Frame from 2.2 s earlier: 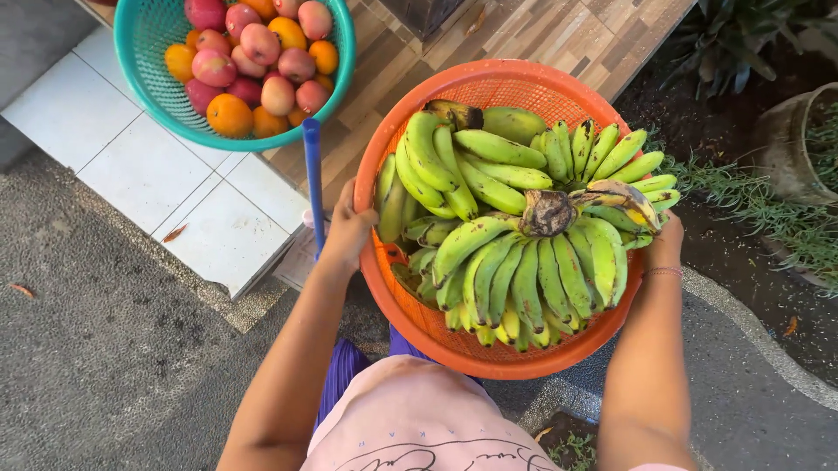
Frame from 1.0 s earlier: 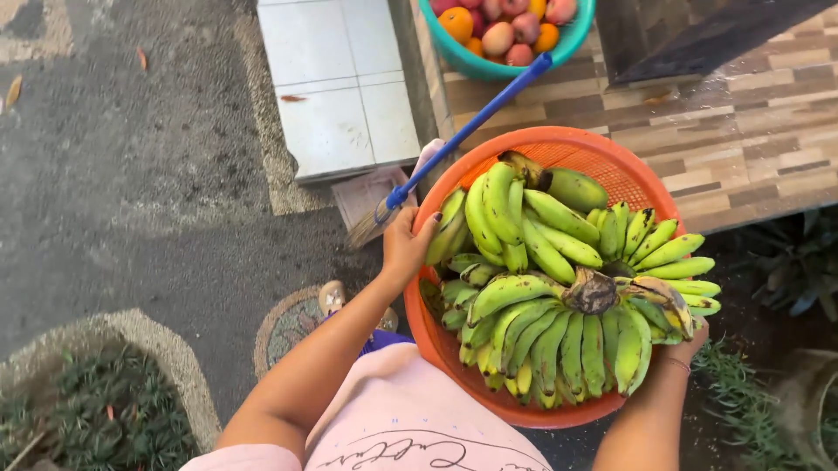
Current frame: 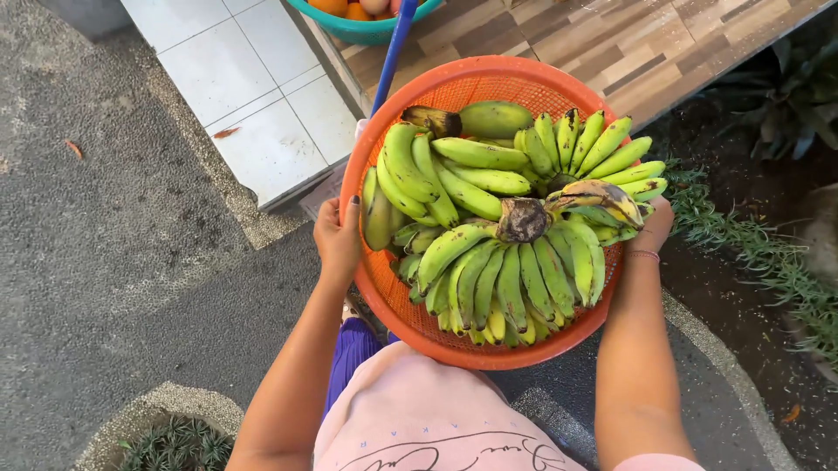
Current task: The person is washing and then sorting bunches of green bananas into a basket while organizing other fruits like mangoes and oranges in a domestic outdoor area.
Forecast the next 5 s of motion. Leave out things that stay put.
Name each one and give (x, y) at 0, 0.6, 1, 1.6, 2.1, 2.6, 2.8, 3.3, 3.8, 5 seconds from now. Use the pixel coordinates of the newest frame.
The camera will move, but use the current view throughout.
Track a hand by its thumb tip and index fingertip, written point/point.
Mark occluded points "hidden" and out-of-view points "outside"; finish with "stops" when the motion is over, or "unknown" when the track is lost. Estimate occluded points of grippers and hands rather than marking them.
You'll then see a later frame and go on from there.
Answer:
orange plastic basket: (491, 212) (493, 208) (494, 205) (500, 199) (500, 195) (502, 195) (503, 194) (503, 195) (503, 192) (490, 195)
left hand: (353, 200)/(353, 202) (358, 197)/(360, 200) (355, 185)/(356, 187) (361, 183)/(361, 187) (363, 181)/(362, 184) (363, 183)/(361, 186) (364, 183)/(363, 186) (364, 182)/(362, 187) (365, 181)/(363, 185) (465, 308)/(448, 252)
right hand: (635, 193)/(634, 194) (638, 190)/(641, 189) (651, 199)/(644, 198) (646, 196)/(647, 199) (650, 194)/(647, 197) (661, 193)/(652, 193) (663, 190)/(652, 192) (660, 194)/(653, 192) (666, 192)/(654, 191) (655, 187)/(644, 186)

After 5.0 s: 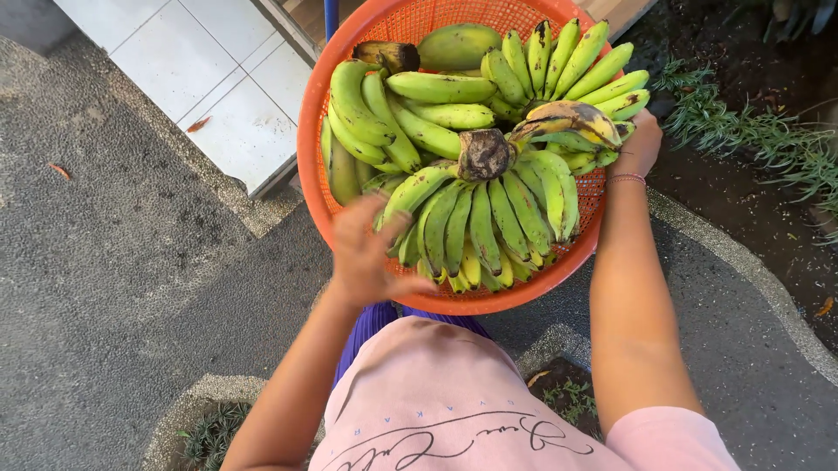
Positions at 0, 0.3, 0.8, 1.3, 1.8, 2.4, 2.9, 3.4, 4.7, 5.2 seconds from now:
orange plastic basket: (458, 147) (460, 147) (460, 146) (462, 147) (459, 149) (460, 168) (458, 176) (379, 206) outside outside
large fan-shaped bunch of green bananas: (487, 201) (487, 198) (485, 193) (487, 197) (485, 200) (486, 212) (467, 230) (394, 238) outside outside
left hand: (430, 268)/(400, 213) (450, 265)/(439, 239) (448, 257)/(421, 225) (438, 237)/(426, 212) (442, 240)/(423, 211) (325, 197)/(317, 170) (293, 214)/(288, 171) (241, 273)/(240, 246) outside outside
right hand: (630, 106)/(619, 107) (623, 109)/(617, 111) (616, 110)/(616, 111) (620, 113)/(617, 114) (626, 112)/(621, 112) (615, 130)/(612, 126) (634, 117)/(621, 113) (518, 113)/(524, 120) (25, 3)/(55, 12) outside

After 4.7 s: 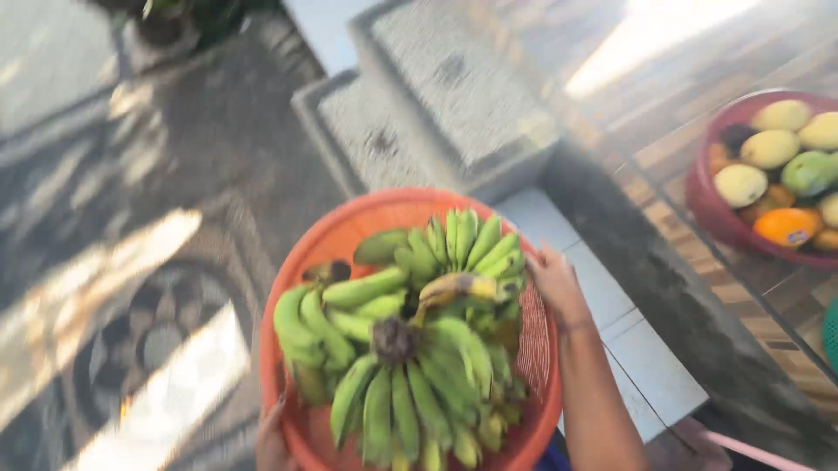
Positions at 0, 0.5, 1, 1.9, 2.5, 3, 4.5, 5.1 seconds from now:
orange plastic basket: (410, 340) (431, 243) (521, 144) (582, 77) (570, 83) (585, 54) stops
large fan-shaped bunch of green bananas: (409, 379) (422, 268) (507, 164) (579, 119) (564, 120) (564, 115) (566, 102) (551, 95)
left hand: (277, 395)/(289, 373) (310, 243)/(311, 222) (412, 90)/(418, 75) (480, 28)/(477, 32) (474, 39)/(462, 15) (516, 123)/(496, 95) (522, 97)/(523, 90) (513, 108)/(496, 97)
right hand: (524, 252)/(528, 256) (565, 208)/(564, 218) (661, 164)/(656, 167) (708, 128)/(707, 125) (692, 123)/(696, 133) (591, 86)/(618, 64) (611, 123)/(633, 103) (588, 92)/(609, 71)

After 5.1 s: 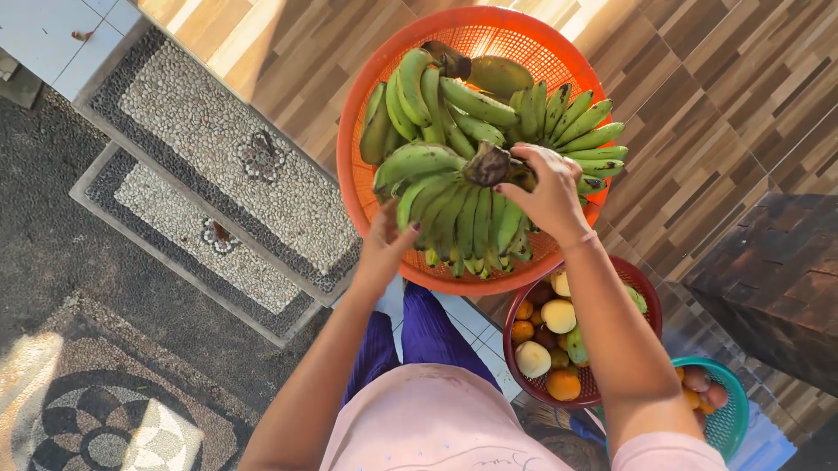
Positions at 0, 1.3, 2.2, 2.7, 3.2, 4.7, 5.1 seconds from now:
large fan-shaped bunch of green bananas: (458, 196) (453, 190) (455, 202) (501, 159) (499, 153) (490, 158) (487, 160)
left hand: (418, 226)/(395, 197) (405, 217)/(399, 198) (521, 221)/(520, 179) (506, 233)/(519, 188) (548, 124)/(556, 75) (491, 161)/(495, 145) (488, 171)/(478, 137)
right hand: (501, 188)/(520, 157) (458, 176)/(480, 146) (521, 229)/(535, 193) (544, 217)/(561, 171) (540, 213)/(565, 163) (512, 227)/(525, 160) (507, 234)/(529, 176)

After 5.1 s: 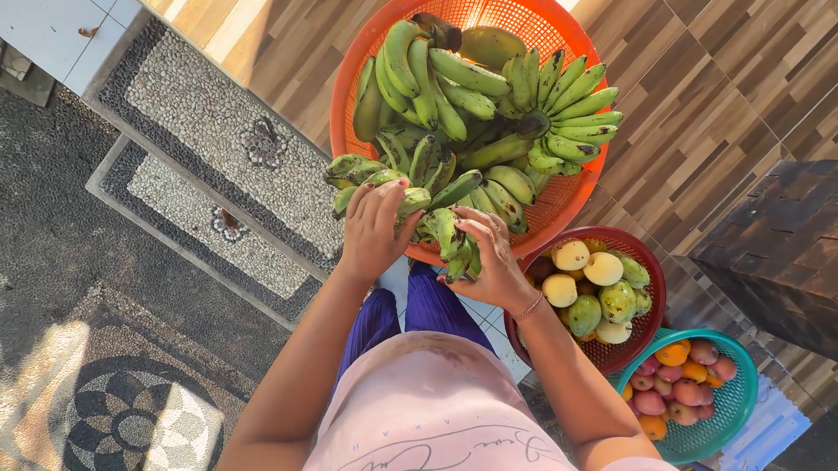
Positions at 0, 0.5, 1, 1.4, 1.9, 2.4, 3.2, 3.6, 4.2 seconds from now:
large fan-shaped bunch of green bananas: (412, 203) (422, 198) (426, 202) (424, 203) (419, 207) (429, 203) (433, 199) stops
left hand: (416, 212)/(400, 181) (393, 220)/(340, 189) (381, 211)/(331, 178) (336, 196)/(300, 160) (371, 185)/(363, 147) (459, 206)/(427, 150) (442, 203)/(428, 181) stops
right hand: (438, 279)/(457, 226) (467, 265)/(480, 220) (473, 266)/(483, 223) (474, 266)/(481, 224) (474, 269)/(476, 228) (468, 270)/(466, 231) (466, 269)/(464, 192) (473, 277)/(517, 163) (475, 271)/(503, 185)

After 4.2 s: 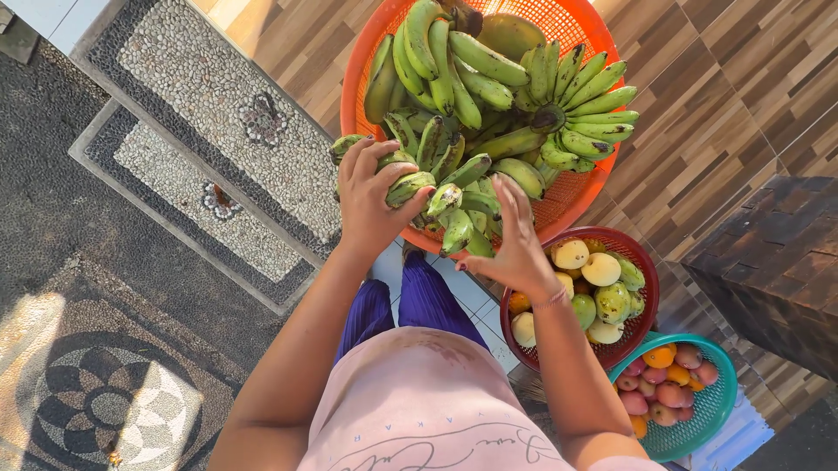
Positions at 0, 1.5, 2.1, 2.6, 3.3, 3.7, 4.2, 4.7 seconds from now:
large fan-shaped bunch of green bananas: (423, 190) (416, 186) (402, 189) (412, 177) (414, 177) (411, 181) (405, 175) (416, 177)
left hand: (425, 192)/(411, 170) (343, 134)/(343, 92) (409, 224)/(359, 149) (406, 256)/(338, 160) (394, 234)/(350, 172) (398, 231)/(336, 169) (391, 217)/(341, 148) (362, 173)/(335, 139)
right hand: (456, 264)/(492, 180) (491, 215)/(471, 173) (462, 265)/(454, 211) (451, 259)/(445, 214) (453, 257)/(441, 213) (454, 251)/(441, 205) (470, 230)/(456, 175) (481, 241)/(506, 165)

